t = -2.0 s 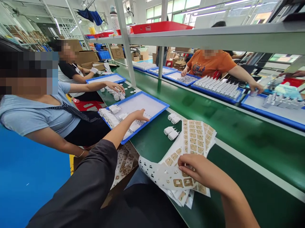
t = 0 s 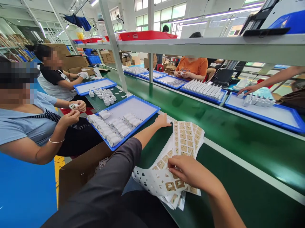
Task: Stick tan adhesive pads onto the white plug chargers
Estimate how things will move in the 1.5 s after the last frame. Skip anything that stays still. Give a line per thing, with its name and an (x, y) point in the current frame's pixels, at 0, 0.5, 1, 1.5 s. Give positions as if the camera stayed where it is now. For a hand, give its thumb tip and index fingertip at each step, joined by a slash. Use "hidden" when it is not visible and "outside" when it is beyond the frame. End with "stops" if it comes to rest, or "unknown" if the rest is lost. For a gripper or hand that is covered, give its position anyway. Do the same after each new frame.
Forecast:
partly used sheet of tan adhesive pads: (162, 181) (162, 181) (162, 182) (168, 167)
small bunch of white chargers: (168, 120) (146, 111) (146, 112) (151, 113)
left hand: (171, 125)/(166, 115) (149, 113)/(146, 108) (147, 114)/(145, 111) (154, 119)/(153, 111)
right hand: (172, 168)/(173, 174) (172, 168)/(174, 174) (172, 168)/(174, 174) (186, 157)/(186, 161)

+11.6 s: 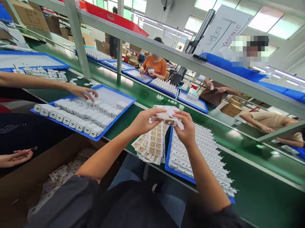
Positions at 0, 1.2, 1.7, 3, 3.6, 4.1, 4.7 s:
partly used sheet of tan adhesive pads: (168, 116) (198, 148) (199, 150) (197, 146) stops
tan adhesive pad with backing: hidden hidden hidden (175, 167) (172, 166) (176, 168) (177, 159)
left hand: (160, 121)/(166, 112) (173, 138)/(171, 133) (183, 137)/(180, 136) (175, 156)/(172, 147) (174, 163)/(174, 152) (177, 167)/(177, 146) (175, 166)/(178, 153)
right hand: (173, 123)/(172, 117) (228, 151)/(231, 149) (179, 143)/(176, 140) (178, 167)/(180, 166) (176, 165)/(177, 164) (179, 164)/(180, 164) (181, 158)/(182, 157)

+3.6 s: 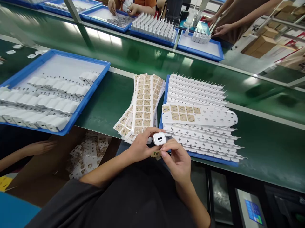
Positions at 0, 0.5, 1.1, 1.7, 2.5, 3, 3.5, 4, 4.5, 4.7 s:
white plug charger: (159, 139) (158, 141) (160, 142) (159, 143) (161, 139) (153, 142) (111, 117) (67, 63) hidden hidden
tan adhesive pad with backing: (156, 154) (162, 156) (163, 144) (161, 145) (162, 146) (152, 144) (136, 159) (131, 160) (132, 158) (122, 163)
left hand: (163, 146)/(162, 132) (163, 154)/(165, 125) (161, 152)/(165, 136) (162, 154)/(166, 137) (164, 149)/(162, 148) (156, 151)/(152, 137) (115, 123)/(108, 106) (70, 66)/(72, 60) (82, 71)/(80, 71) (76, 67)/(78, 68)
right hand: (163, 151)/(163, 152) (167, 150)/(167, 150) (170, 141)/(170, 141) (165, 141)/(168, 141) (165, 141)/(165, 139) (159, 144)/(157, 145) (140, 153)/(134, 151) (135, 153)/(130, 154) (137, 152)/(130, 154) (123, 156)/(118, 158)

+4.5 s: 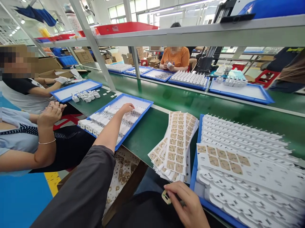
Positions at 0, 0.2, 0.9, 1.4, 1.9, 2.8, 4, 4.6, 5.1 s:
partly used sheet of tan adhesive pads: (247, 167) (247, 167) (247, 167) (248, 170) (263, 178) (253, 174) (246, 168) stops
tan adhesive pad with backing: (166, 197) (155, 199) hidden hidden hidden hidden hidden hidden hidden
white plug charger: hidden hidden hidden hidden hidden hidden (203, 182) (195, 188) (192, 188)
left hand: (136, 108)/(134, 107) (134, 106)/(134, 106) (135, 165)/(141, 164) (205, 158)/(198, 140) (213, 171)/(207, 157) (209, 156)/(203, 151) (199, 187)/(202, 185) (188, 190)/(191, 179) (192, 201)/(198, 178)
right hand: (171, 192)/(165, 190) (157, 191)/(151, 191) (126, 191)/(121, 190) (224, 204)/(215, 196) (215, 162)/(208, 156) (210, 162)/(205, 158) (244, 217)/(246, 218) (198, 210)/(198, 211) (202, 202)/(203, 204)

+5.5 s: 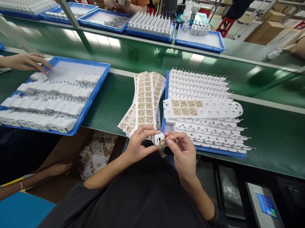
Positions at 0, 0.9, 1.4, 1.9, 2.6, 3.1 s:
white plug charger: (158, 139) (160, 138) (160, 139) (159, 137) (151, 138) (85, 110)
tan adhesive pad with backing: (163, 144) (159, 142) (159, 142) (160, 143) (151, 142) hidden
left hand: (161, 144)/(160, 133) (162, 143)/(161, 133) (162, 143)/(161, 135) (163, 143)/(160, 139) (155, 143)/(151, 137) (88, 113)/(82, 103)
right hand: (169, 140)/(170, 140) (164, 139)/(167, 138) (163, 138)/(167, 137) (163, 140)/(163, 136) (157, 139)/(154, 138) (118, 153)/(114, 155)

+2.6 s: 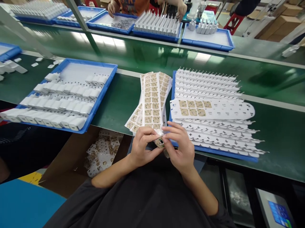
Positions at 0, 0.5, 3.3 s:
partly used sheet of tan adhesive pads: (211, 109) (211, 109) (194, 109)
white plug charger: (160, 138) (95, 110) hidden
left hand: (163, 143)/(159, 137) (98, 113)/(93, 103) (196, 115)/(190, 106)
right hand: (165, 139)/(163, 139) (125, 152)/(121, 154) (202, 112)/(199, 104)

